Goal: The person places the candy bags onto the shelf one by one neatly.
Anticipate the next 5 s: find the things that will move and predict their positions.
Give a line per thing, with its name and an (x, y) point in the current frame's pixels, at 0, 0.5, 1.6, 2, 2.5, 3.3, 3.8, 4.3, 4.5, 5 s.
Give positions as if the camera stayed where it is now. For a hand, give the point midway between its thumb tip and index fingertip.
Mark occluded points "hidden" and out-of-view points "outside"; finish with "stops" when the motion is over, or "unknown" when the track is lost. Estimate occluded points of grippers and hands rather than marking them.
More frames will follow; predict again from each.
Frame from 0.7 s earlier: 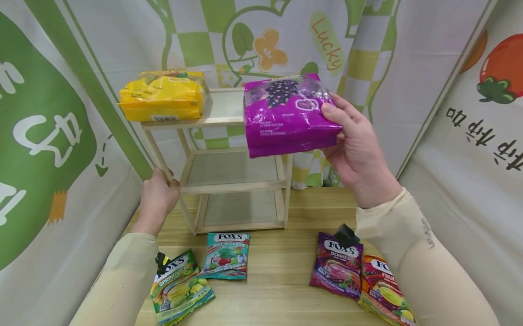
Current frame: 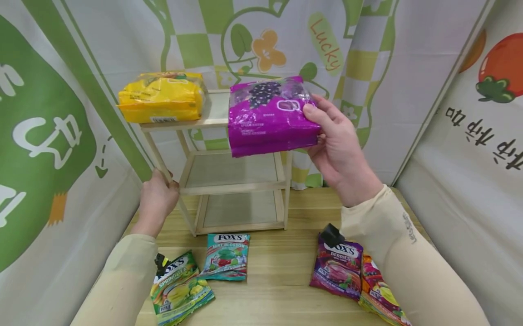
large purple grape candy bag: (273, 117) (264, 114) (255, 110) (255, 109) (252, 107) (252, 108) (254, 108) stops
right hand: (298, 101) (290, 101) (284, 96) (287, 93) (289, 91) (278, 103) (276, 102) (263, 107) (257, 112) (253, 119)

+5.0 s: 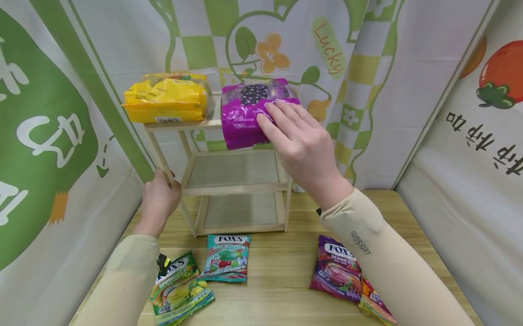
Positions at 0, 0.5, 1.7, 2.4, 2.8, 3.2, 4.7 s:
large purple grape candy bag: (260, 112) (260, 112) (258, 103) (256, 100) stops
right hand: (258, 121) (258, 120) (253, 102) (251, 102) (251, 104) (253, 102) (286, 108)

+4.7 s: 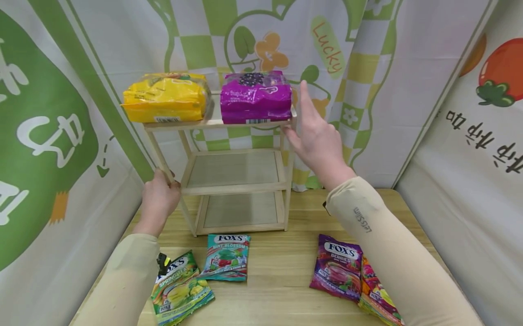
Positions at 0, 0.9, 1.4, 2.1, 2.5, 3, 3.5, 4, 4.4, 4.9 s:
left hand: (169, 181) (169, 181) (170, 183) (164, 195) (153, 228) (152, 279) (162, 296) (161, 295) (162, 288) (158, 282)
right hand: (285, 107) (283, 151) stops

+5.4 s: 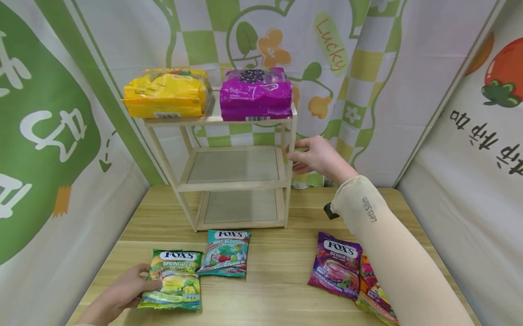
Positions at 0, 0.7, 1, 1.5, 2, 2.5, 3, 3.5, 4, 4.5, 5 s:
green Fox's Spring Tea candy bag: (173, 280) (171, 271) (174, 264) (182, 252) (189, 242) (192, 229) (194, 220) (199, 210) (200, 206) (202, 200) (201, 196)
left hand: (153, 272) (152, 259) (157, 252) (164, 243) (170, 234) (171, 223) (173, 215) (176, 207) (179, 203) (181, 198) (178, 197)

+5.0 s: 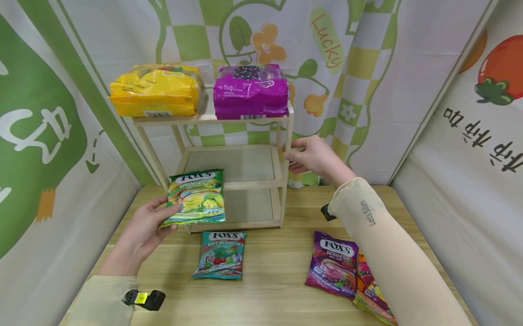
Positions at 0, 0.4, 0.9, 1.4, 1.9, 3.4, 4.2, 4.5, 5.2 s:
green Fox's Spring Tea candy bag: (195, 197) (194, 196) (194, 195) (195, 193) (195, 192) (198, 187) (199, 181) (199, 179) (199, 174)
left hand: (171, 199) (167, 197) (164, 196) (165, 200) (181, 205) (196, 202) (197, 196) (198, 194) (196, 190)

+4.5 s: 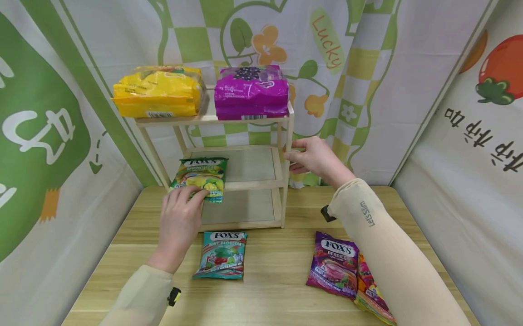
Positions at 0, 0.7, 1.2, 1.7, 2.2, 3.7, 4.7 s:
green Fox's Spring Tea candy bag: (200, 179) (200, 174) (200, 172) (200, 170) stops
left hand: (199, 194) (197, 190) (199, 187) (200, 184) (199, 183) (200, 181) (200, 193)

